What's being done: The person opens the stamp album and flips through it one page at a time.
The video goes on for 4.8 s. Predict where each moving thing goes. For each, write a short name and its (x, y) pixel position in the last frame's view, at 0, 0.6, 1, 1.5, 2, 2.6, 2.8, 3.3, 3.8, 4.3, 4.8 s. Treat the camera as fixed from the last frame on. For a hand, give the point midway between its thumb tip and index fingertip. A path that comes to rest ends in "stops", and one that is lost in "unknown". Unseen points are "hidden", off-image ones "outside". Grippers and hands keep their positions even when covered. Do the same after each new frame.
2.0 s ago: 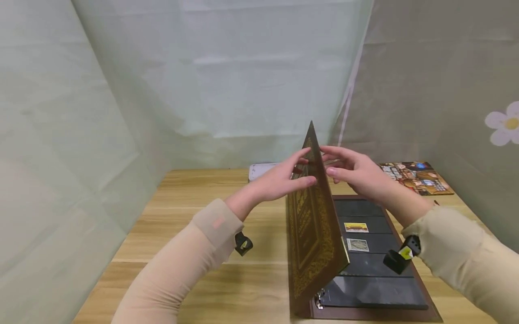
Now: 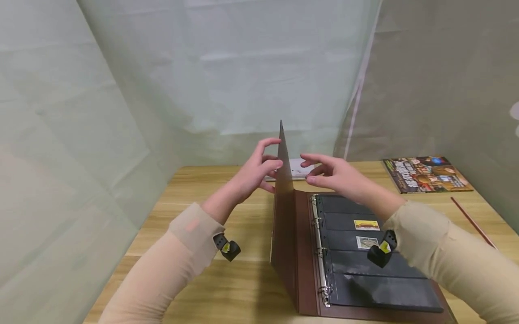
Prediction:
brown stamp album binder: (337, 248) (327, 246) (322, 246) (318, 245) (315, 246) (313, 247) stops
left hand: (272, 150) (256, 153) (243, 156) (228, 162) (215, 170) (204, 181) (200, 186) (197, 199) (197, 210) (199, 217) (201, 220)
right hand: (294, 168) (324, 173) (345, 180) (363, 187) (374, 194) (383, 207) (385, 209) (387, 216) (388, 221) stops

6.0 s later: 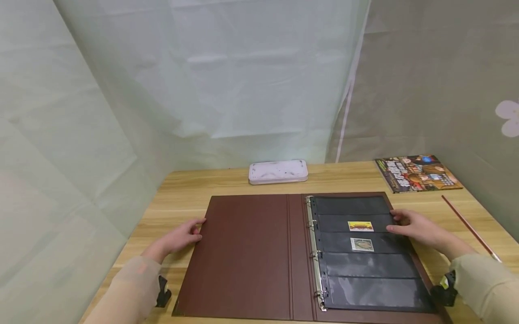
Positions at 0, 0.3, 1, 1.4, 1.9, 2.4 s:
right hand: (381, 221) (383, 219) (385, 213) (386, 207) (387, 200) (381, 189)

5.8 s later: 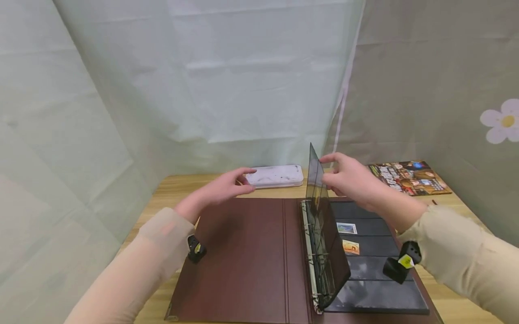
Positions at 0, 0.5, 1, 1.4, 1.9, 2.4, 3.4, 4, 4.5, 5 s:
left hand: (247, 180) (260, 171) (268, 167) (276, 161) (283, 163) (284, 165) (278, 169) (263, 174) (245, 182) (233, 192)
right hand: (313, 170) (306, 167) (298, 171) (290, 173) (282, 178) (279, 177) (289, 179) (310, 181) (328, 188) (343, 196)

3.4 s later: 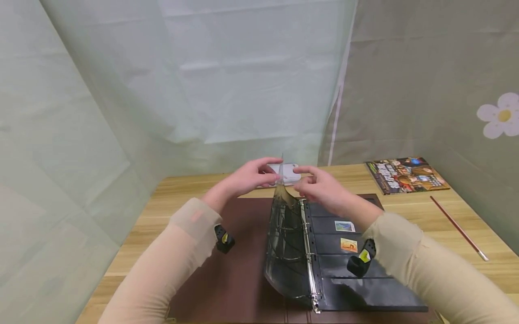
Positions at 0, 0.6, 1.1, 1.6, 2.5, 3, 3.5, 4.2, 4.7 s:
left hand: (274, 169) (259, 175) (241, 182) (230, 193) (222, 212) (223, 219) (225, 221) stops
right hand: (285, 179) (306, 181) (324, 186) (340, 194) (360, 212) (366, 220) (368, 220) (368, 217) (370, 215)

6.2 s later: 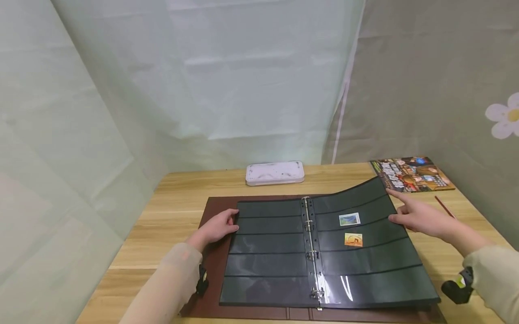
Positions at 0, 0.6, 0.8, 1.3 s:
right hand: (380, 203) (375, 193) (373, 189) (367, 182)

